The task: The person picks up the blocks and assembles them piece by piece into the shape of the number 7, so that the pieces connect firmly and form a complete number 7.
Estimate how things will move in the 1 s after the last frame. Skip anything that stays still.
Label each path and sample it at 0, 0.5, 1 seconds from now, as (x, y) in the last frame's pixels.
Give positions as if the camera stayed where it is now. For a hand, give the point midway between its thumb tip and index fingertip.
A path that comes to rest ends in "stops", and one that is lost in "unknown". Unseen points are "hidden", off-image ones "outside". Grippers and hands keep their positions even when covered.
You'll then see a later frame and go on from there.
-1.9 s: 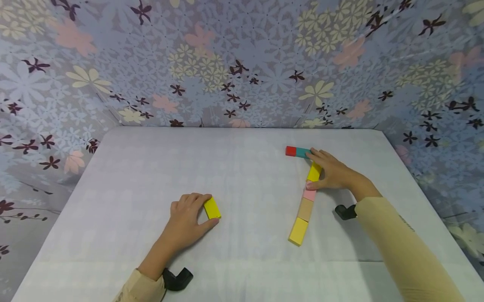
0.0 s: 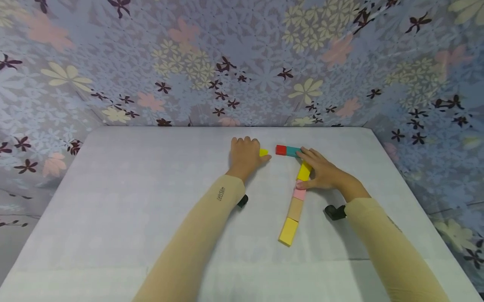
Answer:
yellow rectangular block: (262, 153) (267, 150) (272, 149)

